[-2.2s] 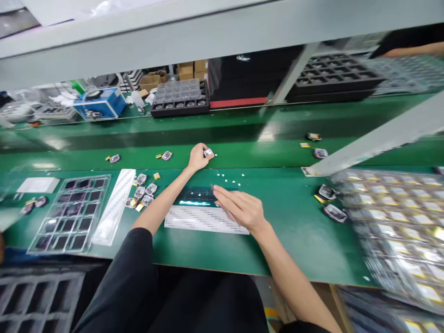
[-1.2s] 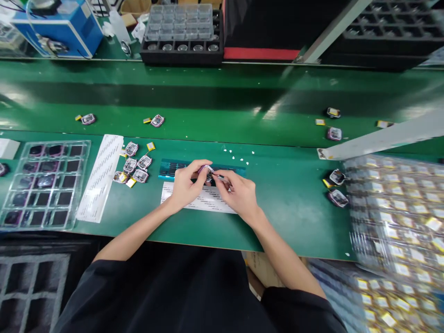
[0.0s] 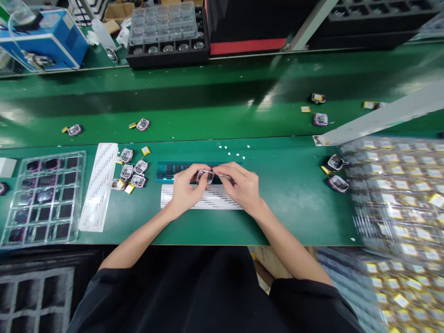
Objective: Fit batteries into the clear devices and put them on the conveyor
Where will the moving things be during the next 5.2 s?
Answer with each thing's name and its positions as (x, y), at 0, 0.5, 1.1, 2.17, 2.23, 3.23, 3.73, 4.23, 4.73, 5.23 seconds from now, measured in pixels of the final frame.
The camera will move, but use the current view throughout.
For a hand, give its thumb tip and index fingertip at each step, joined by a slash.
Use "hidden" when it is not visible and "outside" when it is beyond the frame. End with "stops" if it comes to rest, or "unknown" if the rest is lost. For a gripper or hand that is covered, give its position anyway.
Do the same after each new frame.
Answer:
clear purple device with battery: (205, 176) (207, 181) (207, 179) (206, 176) (206, 176) (226, 196) (228, 201) (228, 200) (228, 199) (232, 209)
metal tweezers: (226, 178) (225, 189) hidden hidden hidden hidden (282, 200) (279, 201) (279, 203) (290, 192)
left hand: (211, 173)/(210, 172) (215, 176)/(214, 176) (213, 177)/(209, 174) (211, 172)/(205, 171) (211, 173)/(205, 171) (231, 199)/(231, 194) (226, 201)/(232, 203) (226, 200)/(234, 200) (227, 200)/(232, 200) (230, 207)/(233, 208)
right hand: (221, 172)/(210, 172) (222, 174)/(210, 172) (226, 172)/(209, 169) (223, 175)/(209, 171) (221, 175)/(207, 170) (256, 182)/(238, 181) (285, 193)/(266, 201) (270, 196)/(260, 200) (269, 201)/(263, 204) (280, 189)/(276, 188)

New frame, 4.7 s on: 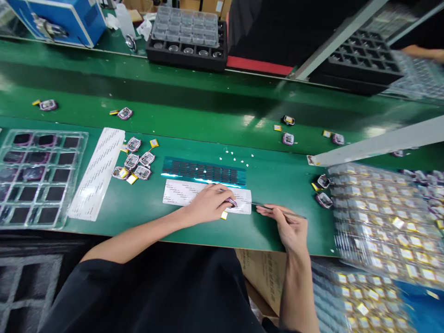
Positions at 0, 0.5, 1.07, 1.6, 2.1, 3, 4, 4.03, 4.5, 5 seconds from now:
clear purple device with battery: (230, 202) (235, 210) (217, 172) (218, 173) (217, 173) (222, 184) (223, 152) (212, 143) (199, 157) (201, 158)
metal tweezers: (279, 210) (292, 200) (262, 164) (257, 165) (256, 165) (265, 179) (304, 171) (300, 169) (240, 180) (226, 181)
left hand: (230, 202)/(234, 202) (232, 209)/(236, 210) (225, 179)/(221, 167) (227, 179)/(224, 165) (227, 179)/(223, 165) (224, 182)/(230, 182) (227, 151)/(227, 157) (219, 144)/(219, 151) (207, 154)/(199, 158) (209, 159)/(198, 163)
right hand: (271, 207)/(263, 210) (284, 196)/(278, 196) (256, 158)/(246, 164) (248, 160)/(237, 167) (249, 160)/(236, 168) (261, 177)/(251, 181) (276, 163)/(291, 154) (272, 162)/(288, 154) (235, 176)/(231, 167) (221, 181)/(212, 179)

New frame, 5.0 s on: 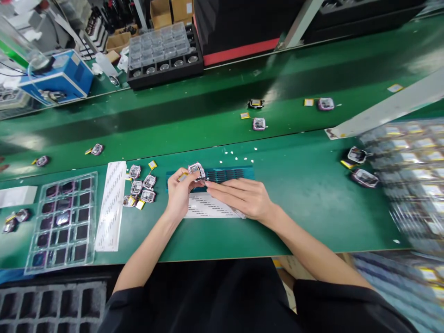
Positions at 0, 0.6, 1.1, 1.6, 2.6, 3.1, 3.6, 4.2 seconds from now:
clear purple device with battery: (196, 171) (200, 172) (199, 169) (164, 142) (140, 146) stops
clear purple device with battery: (259, 124) (259, 124) (259, 124) (259, 124) (207, 173) (186, 193) (195, 185) (194, 186)
metal tweezers: (223, 191) (227, 194) (235, 190) (243, 170) (222, 178) (211, 182) (218, 183) (214, 186)
left hand: (201, 172)/(192, 179) (206, 172)/(198, 174) (207, 169)/(199, 171) (169, 139)/(161, 140) (191, 169)/(188, 159) (202, 182)/(208, 174) (201, 178)/(208, 173) (198, 182)/(208, 175)
right hand: (219, 193)/(209, 192) (224, 193)/(208, 189) (227, 187)/(214, 181) (237, 170)/(226, 163) unknown

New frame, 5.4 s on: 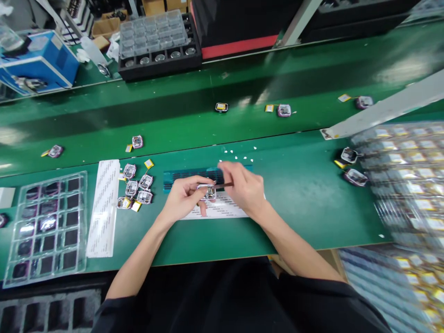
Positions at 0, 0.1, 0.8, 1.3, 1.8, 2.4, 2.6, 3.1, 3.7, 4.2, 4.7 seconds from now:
clear purple device with battery: (207, 191) (206, 189) (201, 184) (202, 189) (211, 186) (252, 205) (260, 211) (254, 211) (247, 200) stops
metal tweezers: (223, 185) (229, 161) (229, 173) (228, 182) (237, 167) (296, 194) (302, 199) (299, 203) (299, 188) (283, 194) (278, 191)
left hand: (212, 187)/(213, 185) (211, 185)/(210, 181) (209, 183)/(203, 181) (205, 186)/(201, 188) (212, 184)/(212, 182) (245, 206)/(248, 205) (250, 211)/(255, 210) (244, 210)/(253, 204) (243, 200)/(244, 193) (245, 211)/(246, 192) (242, 211)/(245, 193)
right hand: (233, 170)/(215, 161) (239, 163)/(220, 148) (220, 182)/(204, 177) (208, 180)/(206, 183) (222, 167)/(222, 182) (286, 189)/(275, 195) (295, 194)/(282, 201) (292, 200)/(277, 206) (298, 183)/(277, 191) (278, 187)/(265, 200) (273, 186)/(259, 197)

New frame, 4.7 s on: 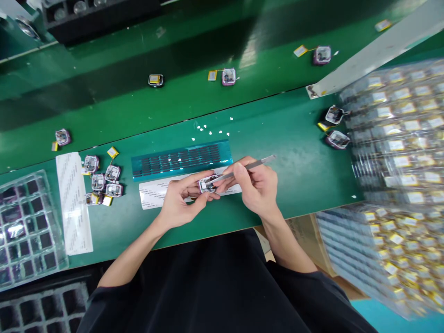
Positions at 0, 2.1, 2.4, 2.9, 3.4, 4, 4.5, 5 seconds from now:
clear purple device with battery: (208, 184) outside (17, 204) (70, 186) (98, 176) (102, 167) (89, 164) (77, 138)
metal tweezers: (243, 169) (171, 184) (178, 187) (183, 185) (186, 191) (190, 181) (196, 179) (197, 178)
left hand: (211, 193)/(215, 174) (138, 158)/(145, 160) (144, 159)/(142, 170) (152, 160)/(145, 175) (156, 163)/(147, 175) (158, 157)/(153, 164) (154, 155)/(146, 158) unknown
right hand: (235, 164)/(226, 177) (181, 176)/(144, 193) (186, 180)/(154, 185) (183, 184)/(165, 185) (184, 184)/(162, 187) (187, 175)/(164, 174) (193, 170)/(171, 168) (191, 171)/(173, 167)

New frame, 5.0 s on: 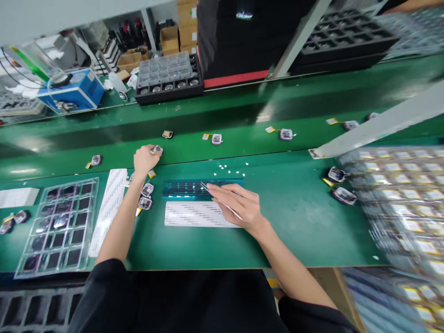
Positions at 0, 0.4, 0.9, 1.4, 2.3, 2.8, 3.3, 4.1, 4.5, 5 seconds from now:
clear purple device with battery: (154, 164) (143, 157) stops
clear purple device with battery: (216, 139) (215, 138) (221, 185) (201, 187) (204, 195) (201, 195) (201, 194) (209, 196) (227, 216) (230, 217)
metal tweezers: (222, 202) (224, 196) (233, 192) (221, 201) (224, 189) (225, 183) (216, 210) (231, 194) (271, 197) (283, 223)
right hand: (216, 197)/(208, 190) (216, 194)/(207, 188) (223, 187)/(220, 178) (213, 192)/(207, 189) (216, 190)/(207, 190) (227, 183)/(213, 172) (218, 195)/(204, 192) (216, 187)/(212, 195) (269, 190)/(257, 206) (278, 215)/(270, 221)

